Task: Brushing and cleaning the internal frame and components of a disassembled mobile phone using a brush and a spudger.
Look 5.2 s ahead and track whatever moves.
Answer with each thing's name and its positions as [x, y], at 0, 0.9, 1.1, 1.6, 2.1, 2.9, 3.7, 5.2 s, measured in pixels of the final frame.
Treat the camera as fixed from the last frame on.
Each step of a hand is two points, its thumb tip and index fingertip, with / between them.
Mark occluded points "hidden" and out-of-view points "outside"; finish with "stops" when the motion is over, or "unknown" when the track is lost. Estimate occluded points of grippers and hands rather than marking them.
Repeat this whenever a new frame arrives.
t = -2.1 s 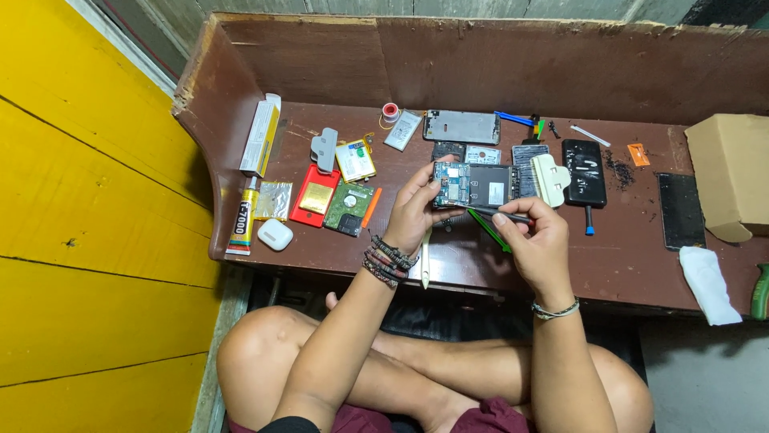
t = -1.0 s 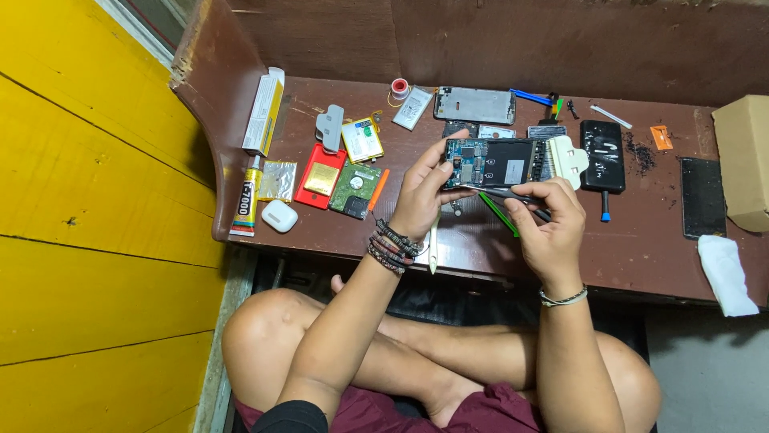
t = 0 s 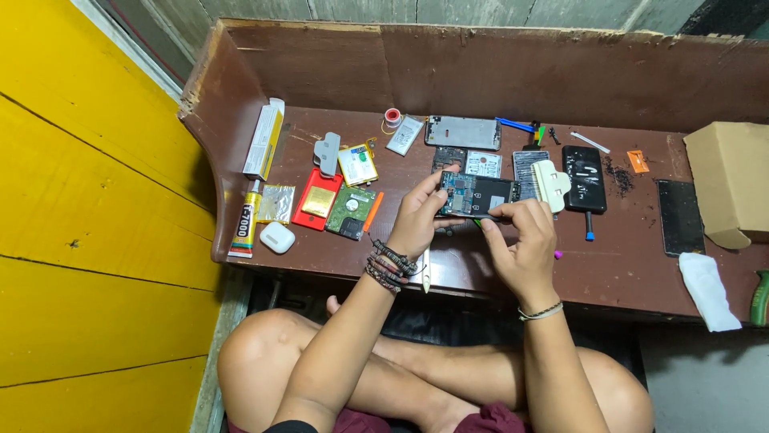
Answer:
opened phone body with blue circuit board: [478, 195] [463, 165] [449, 164] [465, 171] [459, 177] [479, 186] [484, 184] [426, 155]
left hand: [443, 192]/[455, 168] [429, 189]/[426, 162] [431, 192]/[417, 167] [459, 204]/[446, 175] [463, 207]/[456, 187] [470, 219]/[468, 192] [470, 224]/[470, 195] [440, 189]/[424, 163]
right hand: [482, 219]/[491, 214] [496, 213]/[493, 204] [491, 214]/[487, 206] [469, 222]/[474, 205] [485, 218]/[483, 202] [490, 221]/[492, 219] [488, 224]/[490, 223] [487, 220]/[481, 207]

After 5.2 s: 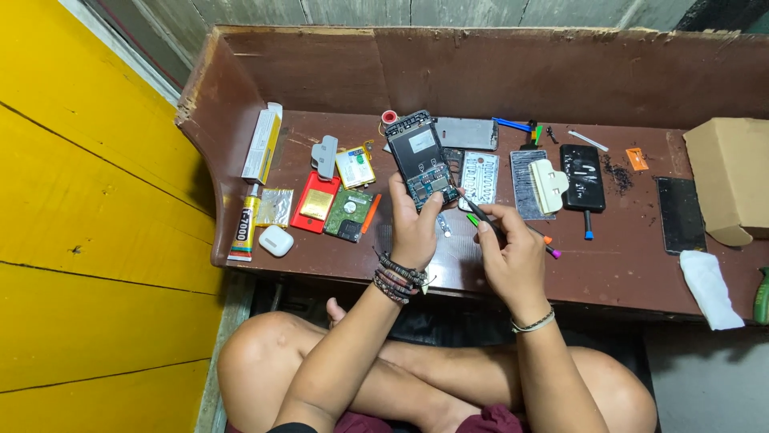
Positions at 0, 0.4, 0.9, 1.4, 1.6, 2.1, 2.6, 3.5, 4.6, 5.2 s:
opened phone body with blue circuit board: [422, 160] [422, 161] [418, 158] [421, 159] [421, 161] [422, 163] [425, 162] [417, 162] [414, 161] [456, 187]
black tweezers: [479, 213] [477, 214] [476, 208] [478, 213] [473, 213] [466, 208] [467, 208] [463, 211] [487, 214] [507, 209]
left hand: [437, 194]/[420, 168] [438, 195]/[421, 170] [435, 191]/[418, 168] [438, 193]/[420, 170] [437, 192]/[419, 170] [437, 195]/[420, 171] [439, 194]/[423, 172] [431, 193]/[414, 172] [432, 192]/[414, 169] [459, 203]/[453, 184]
right hand: [484, 224]/[478, 211] [482, 225]/[476, 213] [485, 222]/[481, 207] [482, 222]/[477, 207] [478, 224]/[474, 209] [474, 224]/[470, 208] [474, 223]/[470, 207] [471, 224]/[467, 211] [480, 216]/[479, 207] [491, 208]/[491, 218]

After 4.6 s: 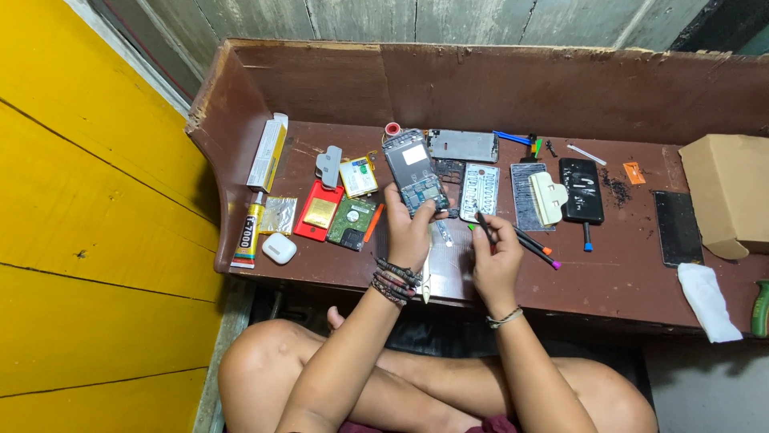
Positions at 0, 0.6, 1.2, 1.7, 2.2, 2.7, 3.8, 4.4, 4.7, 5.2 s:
opened phone body with blue circuit board: [415, 173] [455, 198] [474, 208] [467, 231] [453, 213] [457, 215] [430, 205] [408, 195] [397, 195] [406, 221]
black tweezers: [484, 225] [504, 220] [532, 210] [519, 212] [494, 229] [502, 232] [493, 224] [530, 208] [515, 237] [506, 242]
left hand: [431, 203]/[414, 181] [457, 213]/[451, 196] [450, 209]/[445, 198] [465, 227]/[471, 217] [445, 207]/[451, 189] [448, 210]/[456, 190] [423, 200]/[421, 176] [406, 191]/[393, 168] [389, 190]/[385, 171] [404, 215]/[392, 196]
right hand: [477, 227]/[477, 218] [488, 219]/[489, 229] [520, 212]/[517, 228] [508, 217]/[496, 221] [476, 237]/[479, 206] [482, 238]/[485, 207] [489, 234]/[480, 219] [528, 220]/[522, 210] [530, 248]/[530, 238] [515, 257]/[514, 245]

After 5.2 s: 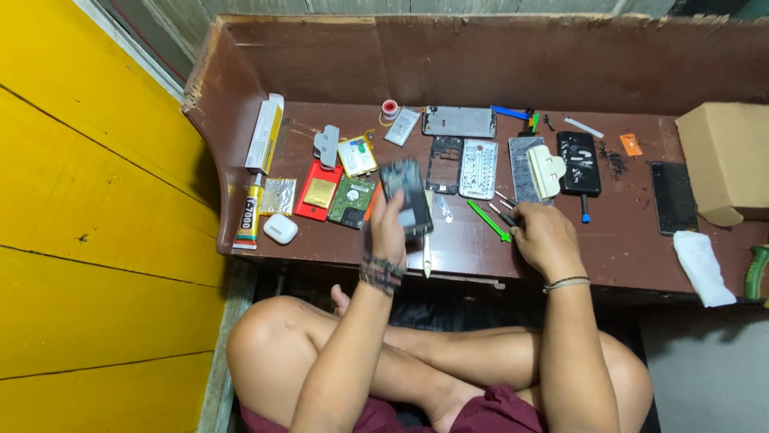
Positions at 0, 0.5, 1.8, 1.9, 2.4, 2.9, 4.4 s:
opened phone body with blue circuit board: [406, 197] [421, 210] [422, 211] [422, 212] [424, 214] [424, 211] [436, 212]
precision screwdriver with purple cap: [507, 206] [512, 213] [479, 208] [471, 211] [469, 215] [484, 209] [489, 207]
left hand: [405, 191]/[392, 174] [418, 204]/[408, 185] [419, 207]/[412, 188] [419, 208]/[412, 188] [421, 209]/[414, 190] [420, 208]/[414, 189] [427, 208]/[439, 193]
right hand: [515, 233]/[514, 220] [526, 229]/[530, 222] [479, 213]/[480, 206] [473, 215]/[474, 205] [467, 220]/[459, 214] [476, 210]/[476, 196] [494, 217]/[487, 201]

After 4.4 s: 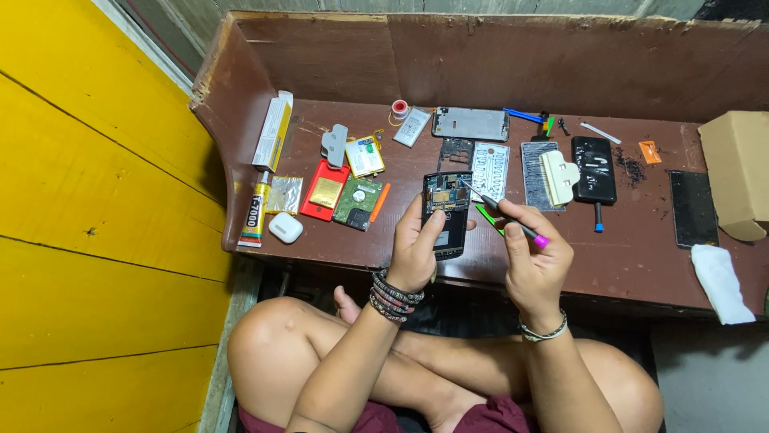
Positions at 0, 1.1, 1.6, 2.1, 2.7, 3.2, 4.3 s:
left hand: [438, 210]/[451, 193] [447, 215]/[457, 197] [450, 223]/[460, 208] [449, 221]/[460, 208] stops

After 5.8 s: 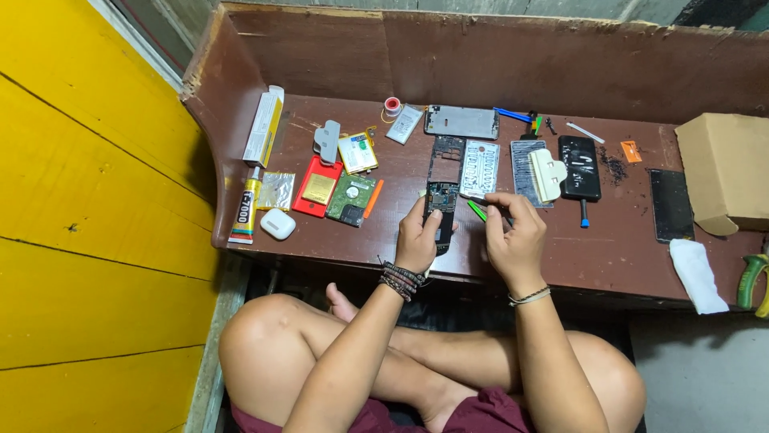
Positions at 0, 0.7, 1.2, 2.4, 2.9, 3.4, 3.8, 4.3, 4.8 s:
opened phone body with blue circuit board: [441, 214] [440, 215] [439, 215] [438, 214] [437, 215] [437, 216] [436, 214] [407, 204] [404, 207]
precision screwdriver with purple cap: [488, 201] [489, 201] [489, 202] [489, 200] [488, 200] [489, 203] [492, 199] [503, 196] [503, 197]
left hand: [437, 212]/[446, 200] [434, 211]/[444, 200] [434, 211]/[444, 200] [432, 209]/[442, 198] [432, 210]/[441, 197] [432, 211]/[440, 198] [431, 210]/[439, 197] [406, 200]/[392, 183] [403, 202]/[388, 184]
right hand: [492, 206]/[485, 199] [492, 204]/[485, 197] [490, 206]/[484, 200] [490, 205]/[482, 197] [490, 204]/[484, 197] [495, 206]/[490, 197] [502, 204]/[498, 194] [511, 199]/[508, 192] [514, 200]/[511, 193]

